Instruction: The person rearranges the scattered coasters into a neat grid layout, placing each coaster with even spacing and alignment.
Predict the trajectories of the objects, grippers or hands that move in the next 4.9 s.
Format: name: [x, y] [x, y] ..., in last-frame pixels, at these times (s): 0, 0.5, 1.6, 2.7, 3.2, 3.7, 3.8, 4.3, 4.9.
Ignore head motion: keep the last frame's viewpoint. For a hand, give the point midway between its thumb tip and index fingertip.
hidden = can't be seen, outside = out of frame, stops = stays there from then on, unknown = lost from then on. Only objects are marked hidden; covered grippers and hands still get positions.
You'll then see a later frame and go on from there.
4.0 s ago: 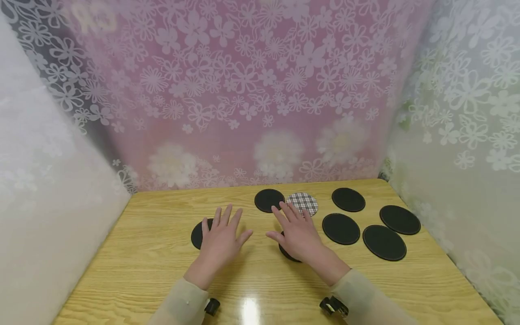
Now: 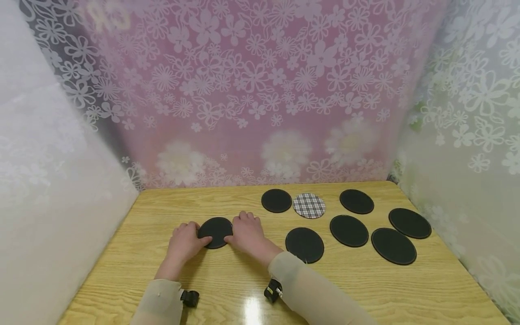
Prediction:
round black coaster: [216, 233] [221, 231] [238, 231] stops
left hand: [211, 234] [215, 232] [231, 233] [231, 233] [231, 226] [239, 214] [241, 212] [250, 206] [261, 202]
right hand: [236, 233] [241, 233] [256, 228] [256, 228] [262, 222] [274, 207] [276, 206] [287, 199] [292, 196]

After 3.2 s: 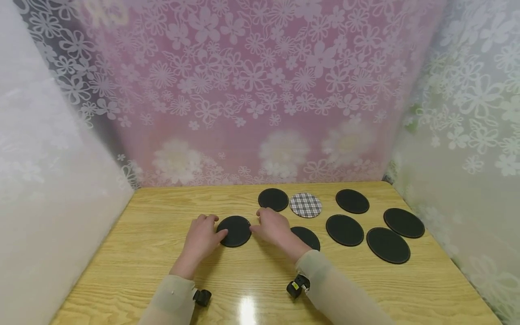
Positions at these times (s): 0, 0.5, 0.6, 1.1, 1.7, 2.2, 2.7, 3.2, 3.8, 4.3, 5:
round black coaster: [273, 200] [273, 200] [273, 200] [273, 200] [273, 200] [273, 199] [273, 200] [272, 201] [269, 198] [258, 195] [242, 198]
left hand: [228, 225] [236, 213] [238, 212] [248, 206] [258, 201] [264, 203] [268, 203] [267, 204] [263, 202] [253, 198] [236, 202]
right hand: [259, 221] [271, 207] [273, 206] [285, 198] [289, 196] [288, 197] [289, 198] [289, 205] [286, 195] [277, 192] [262, 195]

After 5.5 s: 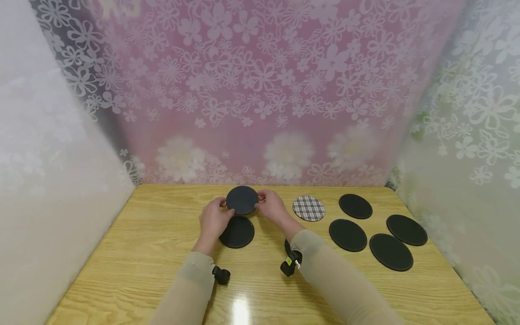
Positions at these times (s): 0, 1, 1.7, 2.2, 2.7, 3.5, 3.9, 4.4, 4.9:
left hand: [236, 204] [232, 207] [232, 206] [232, 208] [232, 208] [231, 206] [235, 204] [252, 208] [270, 214]
right hand: [261, 198] [256, 201] [255, 202] [255, 204] [255, 204] [257, 206] [273, 205] unknown

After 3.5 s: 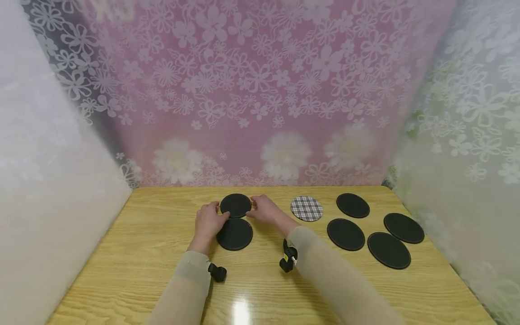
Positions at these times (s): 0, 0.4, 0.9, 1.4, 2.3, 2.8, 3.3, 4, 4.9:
left hand: [229, 207] [233, 205] [250, 209] [268, 215] [285, 230] [290, 237] [292, 242] [294, 248] [295, 248]
right hand: [254, 207] [271, 205] unknown

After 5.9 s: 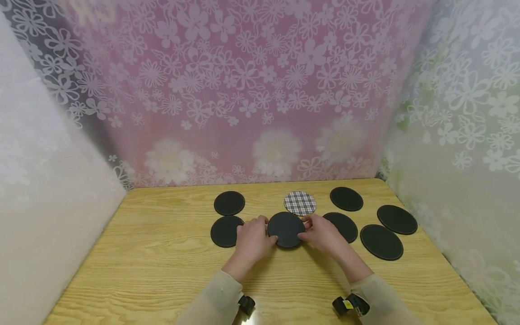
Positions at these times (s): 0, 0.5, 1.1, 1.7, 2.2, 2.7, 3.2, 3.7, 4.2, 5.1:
round black coaster: [286, 229] [270, 221] [264, 223] [263, 228] stops
left hand: [278, 230] [264, 222] [258, 223] stops
right hand: [304, 228] [289, 219] [283, 220] [282, 224] stops

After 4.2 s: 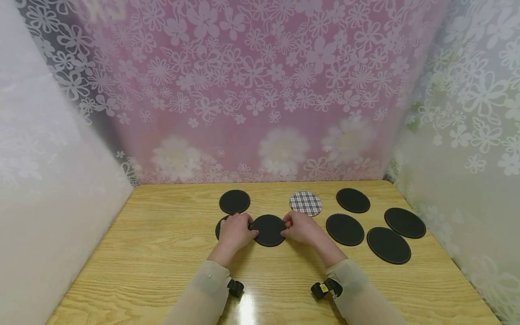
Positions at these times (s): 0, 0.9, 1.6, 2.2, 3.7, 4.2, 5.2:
left hand: [261, 228] [261, 226] [279, 219] [298, 217] [332, 227] [331, 235] [328, 238]
right hand: [288, 228] [291, 226] [320, 218] [342, 218] [361, 232] stops

